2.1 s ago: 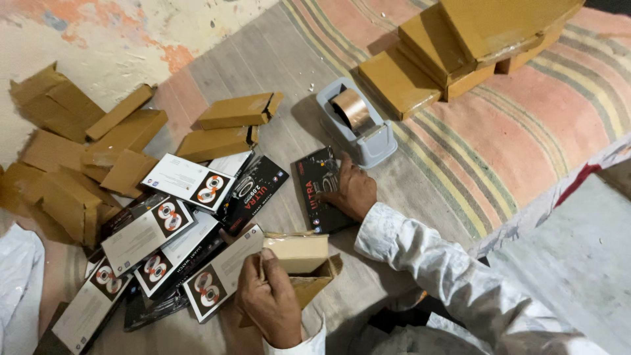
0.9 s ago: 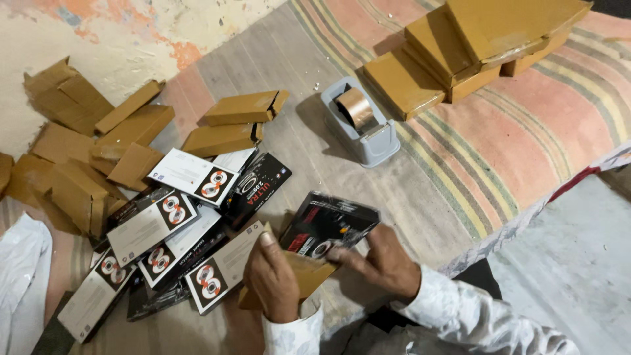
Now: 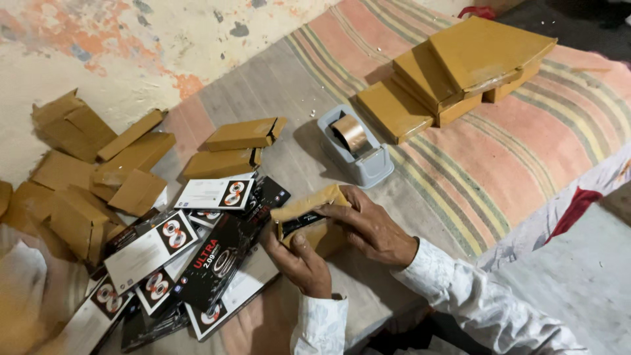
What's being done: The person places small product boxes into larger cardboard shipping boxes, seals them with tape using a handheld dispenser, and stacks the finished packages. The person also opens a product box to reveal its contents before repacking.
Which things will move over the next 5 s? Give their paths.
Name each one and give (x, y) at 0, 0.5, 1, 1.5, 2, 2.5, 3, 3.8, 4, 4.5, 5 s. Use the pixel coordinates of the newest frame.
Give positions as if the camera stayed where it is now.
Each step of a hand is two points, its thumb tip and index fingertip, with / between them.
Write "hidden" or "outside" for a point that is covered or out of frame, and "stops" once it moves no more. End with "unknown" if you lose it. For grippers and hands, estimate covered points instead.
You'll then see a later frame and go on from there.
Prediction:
brown cardboard shipping box: (314, 229) (311, 225) (315, 221) (305, 215) (314, 217) (318, 212) (303, 213) (309, 235) stops
strip of clear tape: hidden hidden hidden hidden hidden hidden hidden hidden hidden (372, 153) (373, 172)
left hand: (296, 232)/(273, 218) (293, 230)/(281, 214) (293, 221)/(278, 216) (289, 214)/(268, 205) (294, 208)/(266, 192) (288, 203)/(285, 194) (356, 195)/(332, 168) (370, 223)/(354, 189) (367, 223)/(352, 196) (376, 220)/(351, 195) (373, 217)/(357, 175)
right hand: (345, 228)/(320, 206) (334, 222)/(334, 198) (329, 193)/(331, 178) (324, 201)/(314, 194) (323, 200)/(313, 187) (328, 226)/(312, 194) (355, 194)/(350, 178) (355, 143)/(371, 125) (347, 134)/(361, 113) (376, 160)/(385, 143) (377, 176)/(379, 171)

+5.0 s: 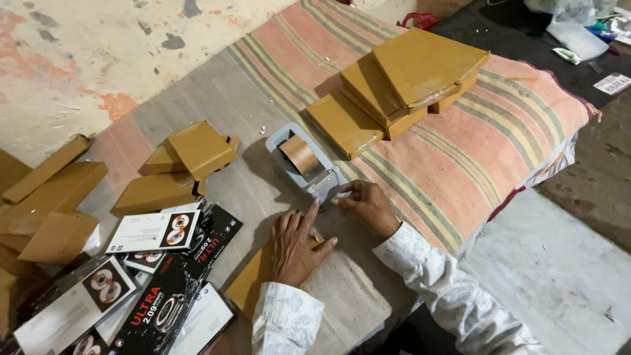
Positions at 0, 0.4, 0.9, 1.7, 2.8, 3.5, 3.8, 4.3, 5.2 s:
brown cardboard shipping box: (264, 272) (262, 271) (263, 281) (276, 288) (279, 285) (255, 296) (251, 306) (263, 323) (269, 313)
strip of clear tape: (331, 193) (323, 192) (336, 240) (324, 264) (274, 249) (253, 281) (254, 291) (259, 310) hidden
left hand: (334, 241)/(315, 199) (331, 240)/(314, 203) (332, 255)/(289, 207) (341, 288)/(282, 233) (293, 275)/(230, 245) (247, 290)/(224, 300) (233, 304)/(223, 318) (231, 311)/(232, 298) (232, 296)/(208, 283)
right hand: (336, 198)/(337, 192) (330, 201)/(338, 206) (352, 236)/(342, 202) (315, 270)/(296, 229) (304, 263)/(286, 231) (262, 282)/(262, 251) (259, 296)/(262, 270) (277, 264)/(264, 255) (262, 284)/(284, 273)

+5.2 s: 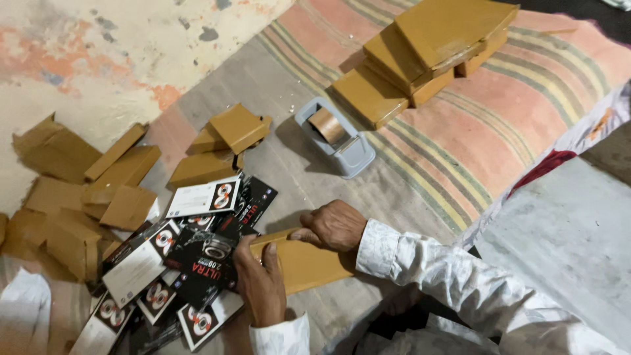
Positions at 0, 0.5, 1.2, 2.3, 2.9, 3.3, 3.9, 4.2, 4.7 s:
brown cardboard shipping box: (304, 260) (310, 261) (319, 250) (310, 245) (318, 238) (317, 236) (316, 238) (309, 236) (318, 232)
left hand: (270, 243)/(251, 233) (266, 251)/(267, 247) (309, 247)/(286, 229) (313, 257)/(287, 235) (319, 251)/(312, 243) (320, 249)/(280, 229) (309, 246)/(308, 245) (295, 249)/(292, 243) (282, 223)/(287, 231)
right hand: (296, 236)/(316, 228) (298, 228)/(310, 223) (339, 282)/(321, 219) (336, 243)/(335, 217) (340, 241)/(340, 215) (340, 239)/(339, 211) (335, 234)/(334, 207) (334, 228)/(335, 203) (332, 181)/(339, 189)

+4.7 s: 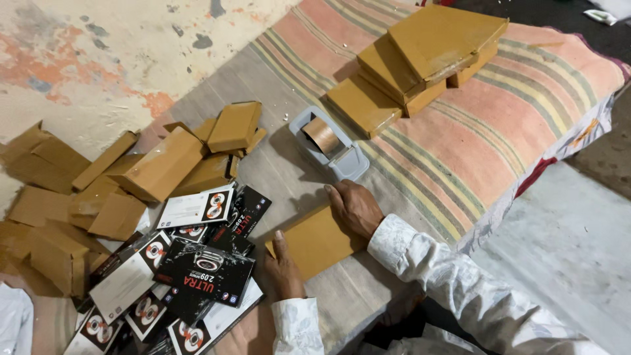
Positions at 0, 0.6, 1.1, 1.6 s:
left hand: (279, 232)/(283, 240) (289, 233)/(275, 224) (287, 233)/(283, 229) (290, 242)/(273, 231)
right hand: (329, 190)/(335, 197) (327, 197)/(334, 198) (304, 233)/(317, 216) (354, 265)/(318, 220)

